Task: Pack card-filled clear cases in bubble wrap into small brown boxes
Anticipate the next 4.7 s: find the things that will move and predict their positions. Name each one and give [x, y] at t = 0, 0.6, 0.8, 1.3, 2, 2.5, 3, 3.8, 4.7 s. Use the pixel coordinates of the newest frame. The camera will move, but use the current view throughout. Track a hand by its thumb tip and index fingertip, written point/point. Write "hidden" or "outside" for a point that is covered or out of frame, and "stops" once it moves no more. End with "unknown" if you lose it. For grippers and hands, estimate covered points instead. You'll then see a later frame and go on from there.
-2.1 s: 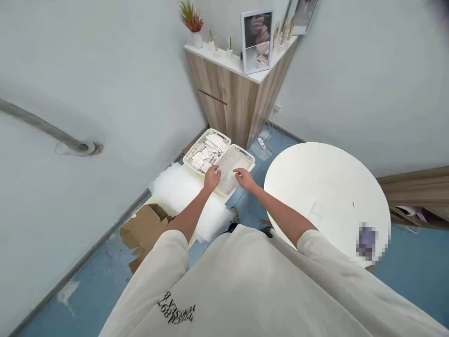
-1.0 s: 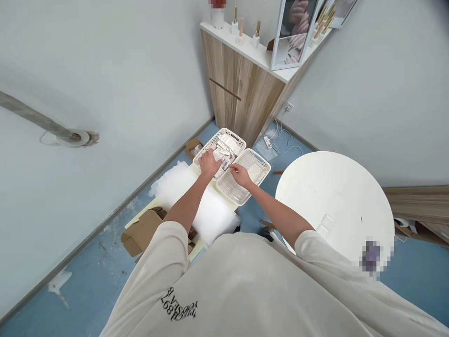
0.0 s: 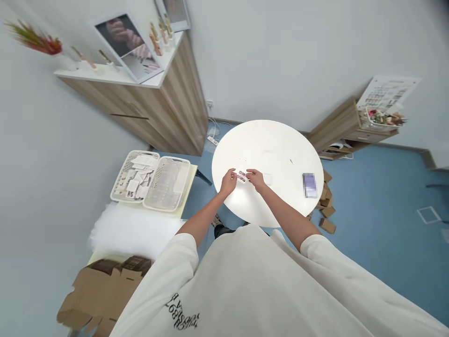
small white card with dark red nail tips: [241, 176] [270, 188] [272, 189] [267, 188] [267, 187] [267, 187] [267, 184] [266, 185] [261, 182]
left hand: [236, 175]/[236, 170] [262, 188]/[262, 184] [262, 190]/[262, 186] [263, 194]/[260, 186] [263, 182]/[261, 176] [265, 180]/[262, 172] [264, 189]/[263, 182] [259, 204]/[266, 192] [259, 202]/[263, 191]
right hand: [246, 175]/[246, 171] [275, 192]/[274, 188] [278, 193]/[276, 190] [273, 192]/[270, 188] [275, 183]/[273, 178] [276, 175]/[272, 175] [276, 184]/[272, 181] [272, 202]/[269, 190] [268, 201]/[265, 189]

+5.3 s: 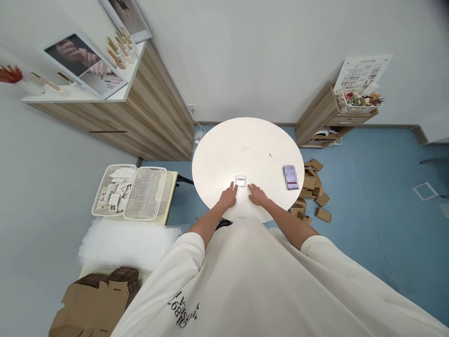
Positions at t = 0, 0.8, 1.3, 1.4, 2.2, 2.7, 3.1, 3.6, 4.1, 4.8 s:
bubble wrap sheet: [128, 243] [128, 243] [128, 243] [128, 243] [125, 246] [126, 245] [124, 247] [115, 252] [167, 214] [241, 176]
left hand: [235, 199]/[238, 186] [194, 225]/[191, 212] [162, 262]/[162, 252] [162, 263]/[162, 254] [155, 267]/[154, 253] [157, 268]/[158, 254] [147, 274]/[147, 257] [152, 272]/[151, 257] [178, 227]/[173, 214] [240, 201]/[239, 191]
right hand: [250, 196]/[249, 185] [201, 213]/[195, 206] [171, 246]/[167, 239] [170, 248]/[166, 240] [165, 249]/[163, 243] [164, 248]/[164, 242] [152, 240]/[157, 230] [136, 239]/[130, 230] [186, 200]/[181, 194] [259, 185]/[261, 178]

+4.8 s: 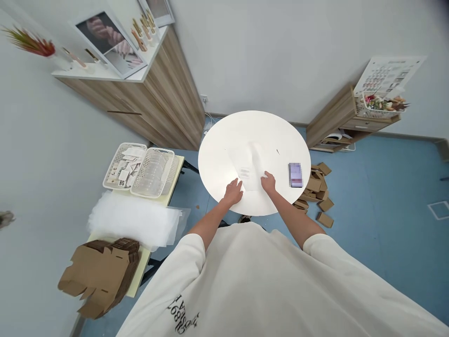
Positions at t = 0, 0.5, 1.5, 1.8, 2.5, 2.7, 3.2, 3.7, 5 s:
small white card with dark red nail tips: [244, 173] [244, 173] [245, 173] [239, 168] [259, 169] [256, 171] [253, 172] [253, 173] hidden
clear hinged plastic case: [244, 173] [244, 173] [245, 173] [239, 168] [259, 169] [256, 171] [253, 172] [253, 173] hidden
bubble wrap sheet: [246, 168] [251, 165] [256, 161] [253, 161] [258, 162] [258, 162] [254, 162] [254, 163] [254, 159]
left hand: [241, 191]/[242, 182] [240, 188]/[241, 180] [241, 179]/[246, 169] [239, 174]/[238, 165] [257, 175]/[259, 166] [253, 177]/[256, 168] [251, 178]/[253, 168] [250, 178]/[252, 167] [246, 176]/[253, 171]
right hand: [263, 178]/[265, 172] [260, 182]/[260, 174] [259, 186]/[258, 176] [252, 187]/[253, 176] [257, 193]/[255, 181] [259, 193]/[256, 182] [258, 191]/[256, 187] [259, 189]/[256, 188] [259, 169]/[257, 168]

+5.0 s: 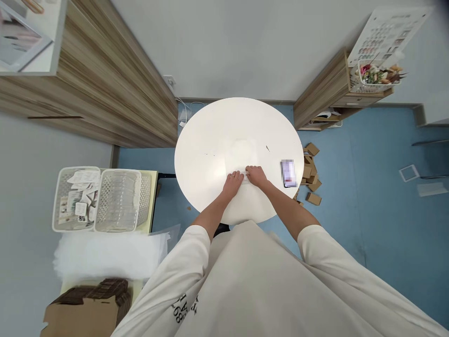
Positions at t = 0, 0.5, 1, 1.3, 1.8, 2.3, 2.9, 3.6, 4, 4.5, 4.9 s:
bubble wrap sheet: [242, 163] [238, 175] [234, 181] [232, 178] [233, 175] [235, 178] [235, 177] [229, 178] [227, 179] [226, 177] [231, 176]
left hand: [236, 184]/[243, 177] [235, 195]/[239, 187] [232, 200]/[232, 194] [232, 187]/[229, 189] [232, 184]/[233, 178] [233, 192]/[236, 181] [234, 191]/[240, 180] [224, 190]/[227, 177] [221, 190]/[216, 186] [224, 189]/[220, 186] [230, 190]/[229, 187]
right hand: [249, 174]/[247, 172] [246, 194]/[240, 189] [240, 199]/[238, 196] [238, 188]/[236, 185] [238, 182]/[236, 177] [250, 186]/[255, 183] [248, 188]/[250, 185] [234, 191]/[232, 184] stops

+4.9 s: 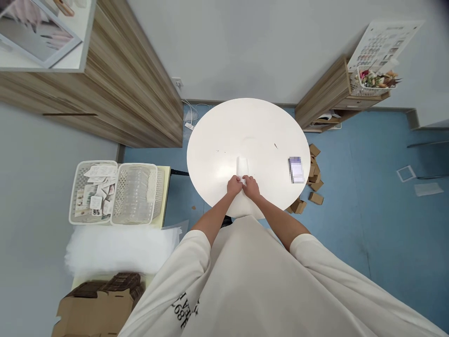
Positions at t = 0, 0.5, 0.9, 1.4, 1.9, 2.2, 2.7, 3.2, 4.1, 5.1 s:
bubble wrap sheet: [242, 171] [243, 172] [243, 172] [242, 174] [239, 181] [238, 179] [238, 179] [230, 177] [210, 170] [210, 169]
left hand: [240, 185]/[240, 182] [241, 185]/[244, 182] [238, 189]/[244, 180] [240, 191]/[244, 182] [239, 192]/[241, 191] [238, 189]/[235, 183] [237, 197]/[242, 185] [227, 193]/[231, 181] [208, 186]/[212, 173] [211, 233]/[207, 218]
right hand: [244, 185]/[243, 179] [250, 188]/[243, 180] [249, 189]/[243, 181] [250, 193]/[243, 183] [245, 192]/[243, 191] [242, 183]/[241, 181] [244, 182]/[243, 178] [237, 185]/[234, 176] [220, 188]/[219, 177] [224, 220]/[219, 213]

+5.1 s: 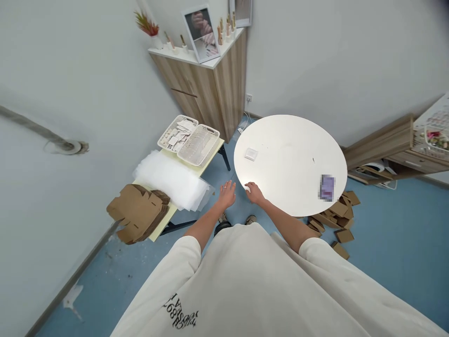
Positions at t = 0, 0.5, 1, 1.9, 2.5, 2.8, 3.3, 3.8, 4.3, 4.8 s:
flat brown cardboard box blank: [135, 212] [135, 212] [135, 212] [133, 206] [118, 204] [126, 183] [215, 157] [274, 167] [282, 166] [279, 166]
left hand: [234, 194]/[235, 183] [185, 205]/[184, 196] [147, 229]/[142, 224] [132, 234]/[138, 228] [114, 228]/[116, 214] [123, 214]/[120, 199] [206, 185]/[211, 171] [260, 186]/[269, 176] [265, 179]/[275, 175] [261, 179]/[268, 176]
right hand: [247, 190]/[244, 185] [195, 198]/[192, 194] [157, 215]/[153, 213] [151, 212]/[150, 210] [132, 203]/[124, 200] [141, 191]/[133, 185] [228, 174]/[222, 163] [284, 186]/[280, 174] [288, 184]/[285, 178] [278, 188]/[278, 180]

